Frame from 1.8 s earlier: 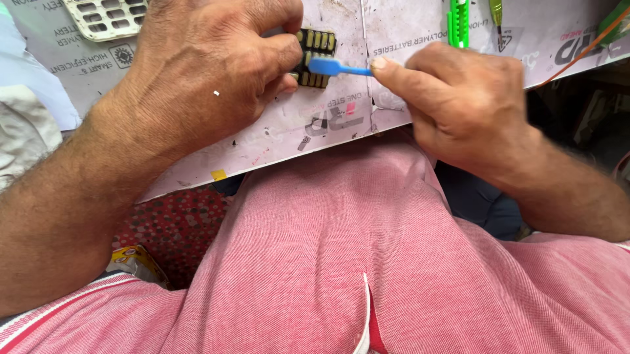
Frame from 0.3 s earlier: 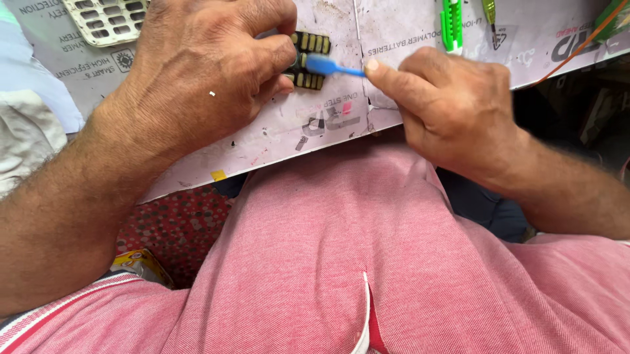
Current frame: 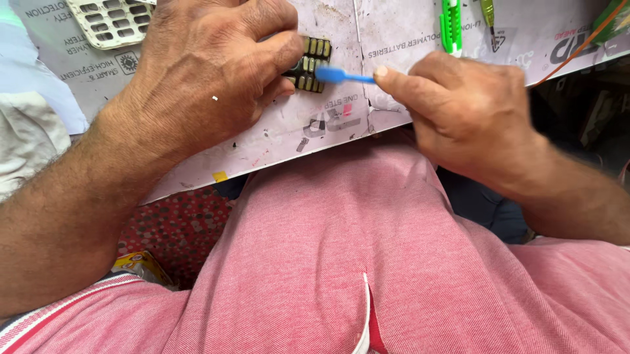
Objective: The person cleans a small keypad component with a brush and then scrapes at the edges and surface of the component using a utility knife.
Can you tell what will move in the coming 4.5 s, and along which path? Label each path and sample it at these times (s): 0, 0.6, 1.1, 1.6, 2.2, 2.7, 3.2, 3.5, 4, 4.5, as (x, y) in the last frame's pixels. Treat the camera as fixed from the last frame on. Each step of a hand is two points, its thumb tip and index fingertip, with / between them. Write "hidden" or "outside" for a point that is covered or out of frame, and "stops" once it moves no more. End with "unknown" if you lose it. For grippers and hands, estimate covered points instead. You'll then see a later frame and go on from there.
blue toothbrush: (394, 83) (397, 76) (380, 90) (380, 88) (365, 87) (371, 80) (378, 87) (394, 76) (386, 75) (378, 90)
left hand: (288, 93)/(285, 60) (287, 74)/(301, 50) (279, 75)/(295, 52) (284, 71)/(296, 47) (285, 67)/(302, 37) (278, 63)/(298, 44) (271, 65)/(297, 39) (296, 74)/(303, 36) (294, 78)/(299, 42) (294, 74)/(302, 36)
right hand: (413, 87)/(381, 71) (408, 84)/(383, 71) (394, 102)/(359, 79) (400, 103)/(369, 86) (390, 101)/(353, 82) (388, 90)/(360, 77) (388, 94)/(365, 83) (383, 80)/(366, 67) (403, 87)/(379, 72) (400, 107)/(369, 87)

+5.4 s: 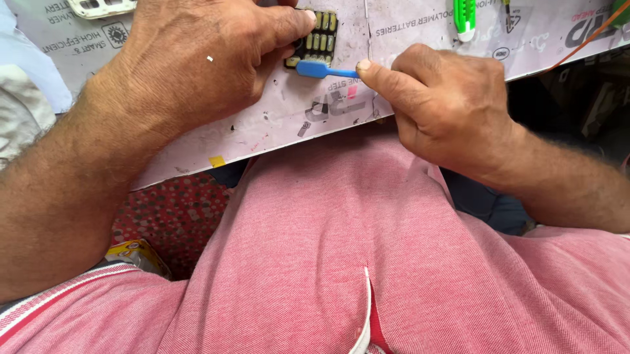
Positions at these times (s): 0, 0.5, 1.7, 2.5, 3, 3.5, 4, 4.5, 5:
black and gold phone keypad: (312, 40) (312, 44) (310, 42) (302, 31) (294, 40) (294, 27) (298, 37) stops
blue toothbrush: (376, 77) (381, 85) (390, 83) (414, 8) (393, 12) (399, 33) stops
left hand: (286, 52)/(306, 27) (296, 65)/(306, 27) (290, 65)/(300, 31) (291, 64)/outside (292, 56)/(282, 24) (277, 18)/outside (285, 26)/outside (291, 28)/outside (303, 64)/(303, 2)
right hand: (395, 87)/(364, 67) (400, 93)/(366, 74) (396, 83)/(378, 76) (424, 35)/(419, 5) (402, 33)/(401, 1) (344, 94)/(352, 24) (332, 61)/(329, 15) (333, 54)/(328, 20) (407, 28)/(426, 10)

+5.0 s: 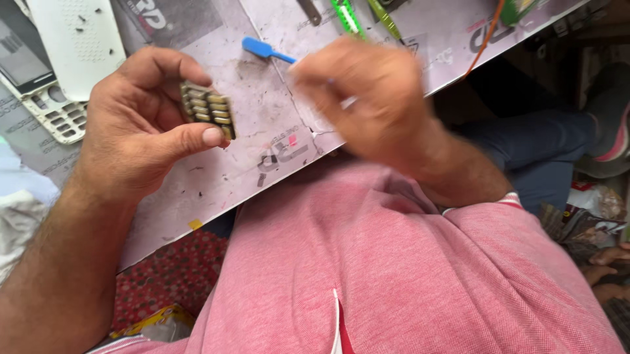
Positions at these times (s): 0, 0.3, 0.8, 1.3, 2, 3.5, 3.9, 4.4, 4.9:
black and gold phone keypad: (208, 111) (200, 126) (182, 123) (195, 125) stops
green utility knife: (345, 12) (335, 20) (288, 60) (294, 71) (319, 166) (287, 137) (292, 133) stops
left hand: (219, 133)/(203, 83) (222, 143)/(202, 121) (202, 141)/(180, 109) (218, 143)/(197, 115) (218, 122)/(205, 112) (219, 111)/(204, 101) stops
right hand: (290, 81)/(293, 66) (357, 44)/(363, 25) (308, 77)/(302, 59) (310, 107)/(300, 72) (321, 211)/(300, 175) (257, 133)/(246, 107) (259, 129)/(252, 103) (257, 121)/(248, 95) (258, 121)/(247, 100)

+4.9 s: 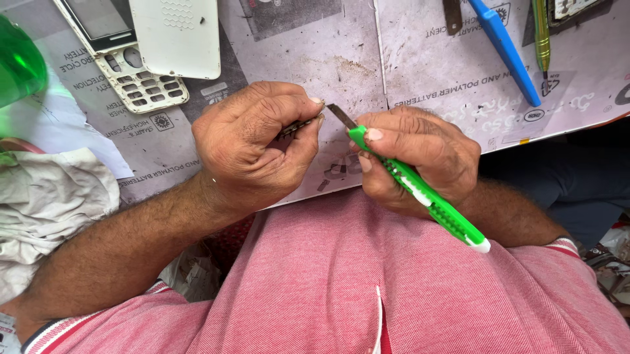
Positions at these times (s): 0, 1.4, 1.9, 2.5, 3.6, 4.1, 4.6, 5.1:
left hand: (318, 114)/(313, 108) (318, 112)/(315, 107) (319, 113)/(314, 107) (319, 112)/(314, 105) (320, 111)/(316, 106) (318, 114)/(315, 101) (314, 110)/(282, 72) (313, 110)/(277, 76)
right hand: (362, 143)/(372, 134) (360, 144)/(374, 135) (364, 141)/(378, 135) (354, 146)/(371, 139) (363, 139)/(378, 136) (360, 137)/(377, 132) (350, 146)/(366, 142) (352, 148)/(363, 148)

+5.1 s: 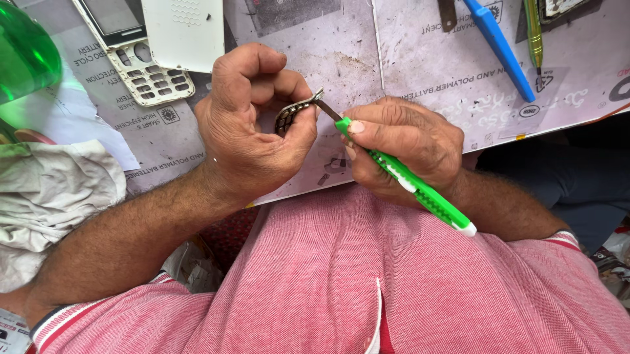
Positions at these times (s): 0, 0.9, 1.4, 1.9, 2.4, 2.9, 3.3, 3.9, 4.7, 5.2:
black and gold phone keypad: (293, 111) (294, 109) (294, 108) (295, 107) (293, 106) (304, 112) (305, 117) (323, 117) (333, 112) (330, 94)
green utility knife: (398, 169) (404, 164) (412, 159) (415, 158) (418, 159) (430, 152) (432, 148) (423, 173) (431, 151) (415, 183)
left hand: (310, 101)/(275, 64) (312, 100)/(275, 67) (311, 99)/(276, 65) (311, 98)/(276, 64) (310, 96)/(281, 63) (304, 97)/(305, 77) (307, 108)/(317, 75) (311, 116)/(301, 89) (325, 116)/(323, 113) (322, 108)/(314, 106)
right hand: (346, 134)/(354, 128) (350, 129)/(364, 121) (359, 122)/(370, 110) (365, 121)/(376, 109) (367, 112)/(380, 103) (386, 115)/(407, 100) (385, 114)/(407, 99) (373, 137)/(385, 124) (361, 115)/(380, 107) (348, 151)/(374, 139)

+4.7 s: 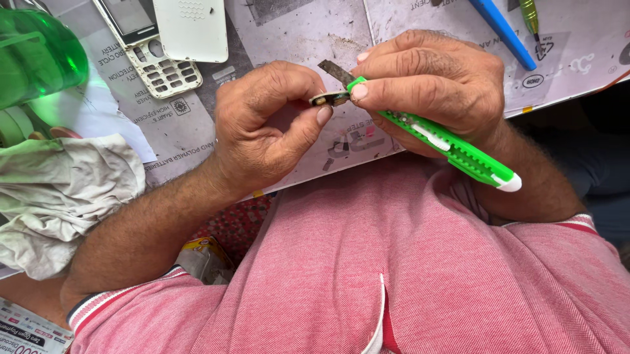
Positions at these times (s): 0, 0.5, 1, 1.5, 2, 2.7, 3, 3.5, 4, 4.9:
black and gold phone keypad: (329, 98) (327, 84) (330, 84) (330, 83) (330, 83) (329, 81) (330, 81) (330, 78) (329, 79) (325, 85)
green utility knife: (423, 128) (410, 160) (417, 154) (411, 155) (412, 154) (413, 146) (410, 150) (414, 146) (411, 153) (430, 140)
right hand: (355, 99)/(369, 87) (346, 136)/(366, 117) (351, 119)/(365, 106) (342, 121)/(354, 110) (345, 120)/(360, 107) (343, 109)/(358, 100) (342, 113)/(359, 103) (344, 108)/(359, 99) (344, 116)/(358, 109) (375, 118)/(394, 89)

